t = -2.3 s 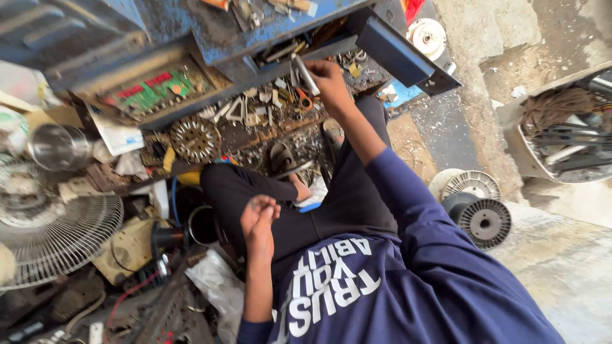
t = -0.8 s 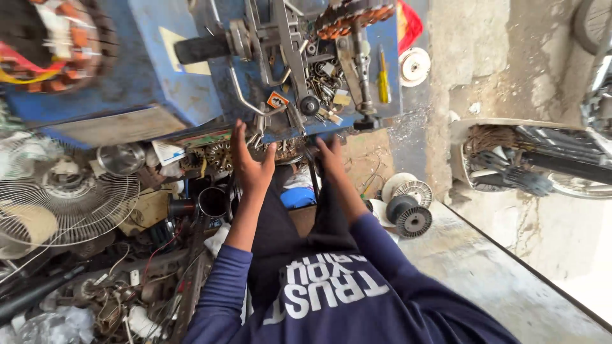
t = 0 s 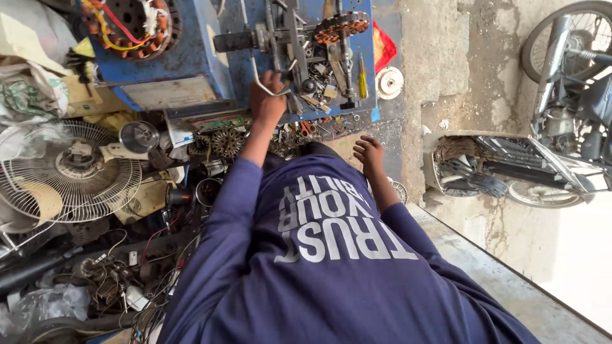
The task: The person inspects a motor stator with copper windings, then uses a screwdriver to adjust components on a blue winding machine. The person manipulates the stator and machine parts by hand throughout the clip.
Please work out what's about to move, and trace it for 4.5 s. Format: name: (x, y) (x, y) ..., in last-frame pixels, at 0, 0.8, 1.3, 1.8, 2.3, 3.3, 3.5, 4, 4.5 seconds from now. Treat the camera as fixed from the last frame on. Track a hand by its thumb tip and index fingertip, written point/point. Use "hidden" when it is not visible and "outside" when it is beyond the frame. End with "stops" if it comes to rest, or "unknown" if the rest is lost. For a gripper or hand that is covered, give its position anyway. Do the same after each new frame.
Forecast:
bent metal winding arm: (255, 72) (255, 72) (255, 72) (255, 72) (255, 72) (255, 72) (255, 72) (253, 37) (245, 18)
short silver metal rods: (249, 88) (249, 88) (261, 125) hidden hidden hidden hidden hidden hidden
left hand: (281, 88)/(280, 77) (315, 121)/(316, 119) (271, 125)/(262, 121) (283, 120)/(279, 114) (278, 94)/(279, 89) (272, 84)/(273, 77) (270, 76)/(274, 81) (265, 69)/(262, 69) (250, 49)/(241, 41)
right hand: (360, 135)/(358, 127) (356, 136)/(355, 129) (319, 127)/(321, 113) (352, 96)/(354, 99) (318, 119)/(315, 120) (283, 96)/(281, 100) (282, 85)/(281, 93) (267, 43)/(265, 39) (259, 0)/(260, 2)

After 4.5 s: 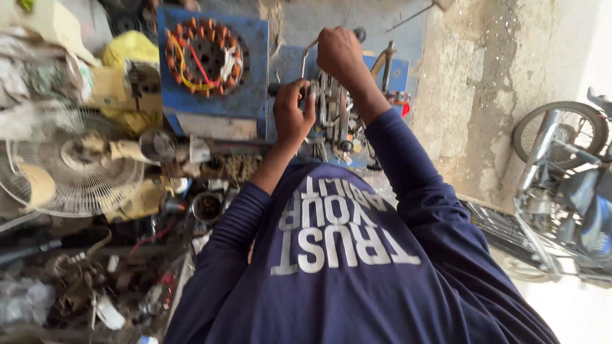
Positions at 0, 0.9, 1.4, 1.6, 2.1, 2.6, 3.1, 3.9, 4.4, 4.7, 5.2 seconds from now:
bent metal winding arm: (306, 59) (287, 103) (274, 91) (281, 89) (301, 84) stops
left hand: (312, 92)/(306, 84) (309, 70)/(308, 62) (325, 61)/(322, 58) unknown
right hand: (326, 50)/(326, 51) (449, 111)/(442, 113) (371, 159)/(371, 153) (370, 156)/(371, 150) (403, 164)/(405, 162) (402, 164)/(403, 161) (395, 162)/(396, 159) (402, 164)/(403, 160) (397, 156)/(399, 152) (396, 162)/(397, 157) (389, 155)/(390, 149)

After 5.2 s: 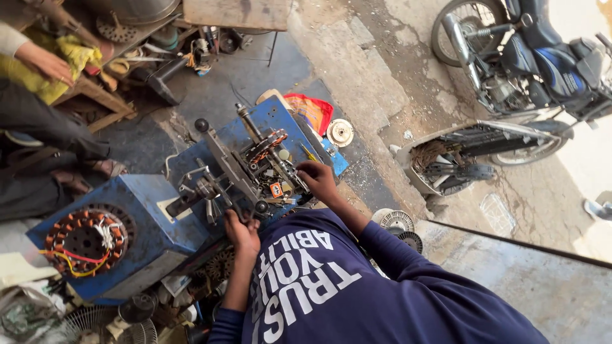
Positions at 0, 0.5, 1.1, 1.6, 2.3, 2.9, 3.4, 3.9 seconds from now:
bunch of steel pins: hidden (182, 217) (182, 217) (182, 217) (217, 239) (241, 255) (244, 246) (248, 220)
triangular metal wire guide: (227, 223) (227, 223) (228, 211) (236, 227) stops
left hand: (227, 209)/(234, 208) (228, 229)/(228, 233) (216, 216)/(217, 213) (218, 227)/(211, 227) (196, 215)/(189, 211) (245, 252)/(236, 244) (255, 247)/(245, 250) (256, 229)/(247, 226)
right hand: (299, 172)/(297, 167) (312, 179)/(311, 176) (316, 185)/(314, 182) (320, 185)/(317, 183) (325, 192)/(324, 190) (332, 224)/(331, 222) (246, 214)/(249, 211) (287, 214)/(286, 208)

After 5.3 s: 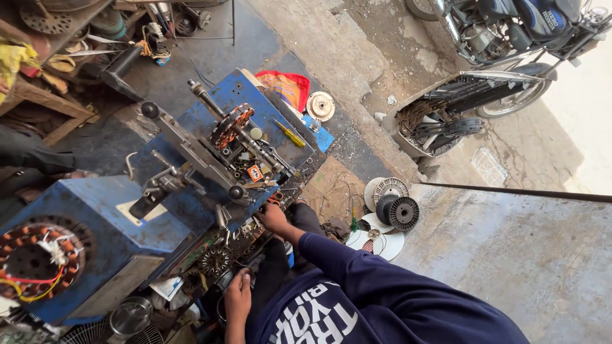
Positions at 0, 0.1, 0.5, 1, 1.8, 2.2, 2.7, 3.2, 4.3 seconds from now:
bunch of steel pins: (246, 275) (240, 272) (216, 257) (214, 253) hidden hidden hidden hidden hidden
triangular metal wire guide: (246, 190) (246, 190) (246, 190) (257, 203) (242, 209) (234, 171) (242, 184) (236, 208) (195, 199)
left hand: (247, 270)/(247, 265) (243, 271)/(241, 264) (225, 264)/(211, 255) (220, 246)/(204, 239) (197, 269)/(211, 251) (204, 246)/(209, 235) (210, 238)/(215, 231) (204, 240)/(210, 242) (197, 230)/(173, 220)
right hand: (245, 210)/(253, 209) (242, 216)/(251, 203) (255, 236)/(257, 226) (241, 232)/(241, 225) (222, 266)/(210, 248) (215, 214)/(216, 206) (220, 231)/(216, 216) (234, 206)/(224, 196) (222, 204)/(215, 199)

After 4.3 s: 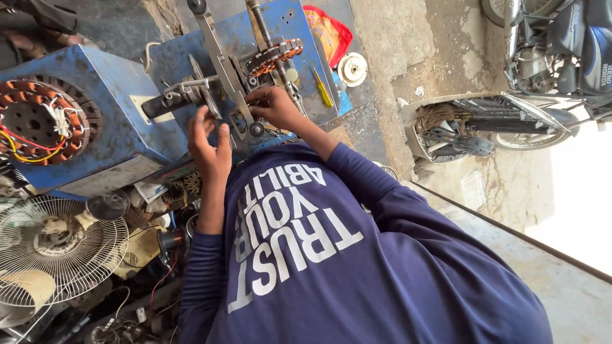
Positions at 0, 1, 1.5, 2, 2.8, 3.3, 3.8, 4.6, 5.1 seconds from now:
triangular metal wire guide: (211, 105) (216, 108) (217, 102) (220, 104) (223, 106) (227, 102) (229, 107) (236, 111) (236, 111)
triangular metal wire guide: hidden hidden hidden hidden hidden hidden hidden (230, 148) (245, 123)
left hand: (225, 124)/(204, 105) (221, 116)/(216, 111) (222, 110)/(217, 107) (215, 101)/(214, 99) (216, 97)/(215, 89) (218, 94)/(217, 88) (220, 96)/(219, 88) (236, 149)/(217, 136) (233, 133)/(225, 119)
right hand: (251, 111)/(245, 103) (243, 97)/(239, 89) (245, 91)/(241, 83) (239, 81)/(240, 73) (239, 80)/(239, 81) (243, 77)/(242, 78) (244, 84)/(243, 83) (259, 105)/(253, 93) (257, 128)/(249, 124)

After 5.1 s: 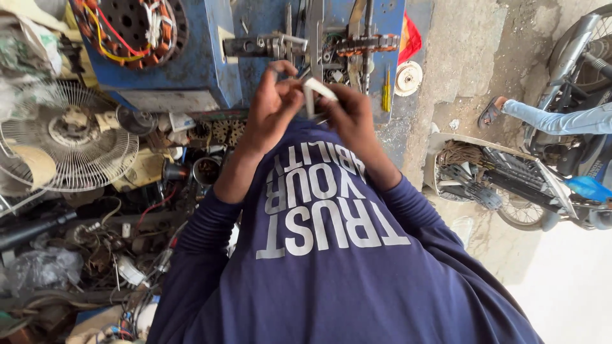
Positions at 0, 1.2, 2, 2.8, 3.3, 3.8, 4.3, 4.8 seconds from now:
copper-wound stator on a shaft: (367, 45) (367, 45) (367, 45) (367, 45) (367, 45) (378, 48) stops
bent metal winding arm: (272, 38) (272, 38) (263, 87) (266, 85) (265, 77) (266, 71) (263, 56) (269, 66)
triangular metal wire guide: (316, 92) outside outside (296, 14) (300, 14) (295, 21) (294, 20) hidden
left hand: (306, 100)/(302, 81) outside outside/(271, 2) (276, 15)/(273, 21) (279, 15)/(276, 7) (282, 20)/(277, 16) (283, 22)/(277, 17) (284, 26)/(281, 10)
right hand: (323, 101)/(316, 93) (337, 13)/outside (311, 12)/outside (333, 42)/(338, 14) (380, 76)/(384, 67) (372, 68)/(363, 74) (374, 66)/(365, 70) (381, 71)/(379, 64)

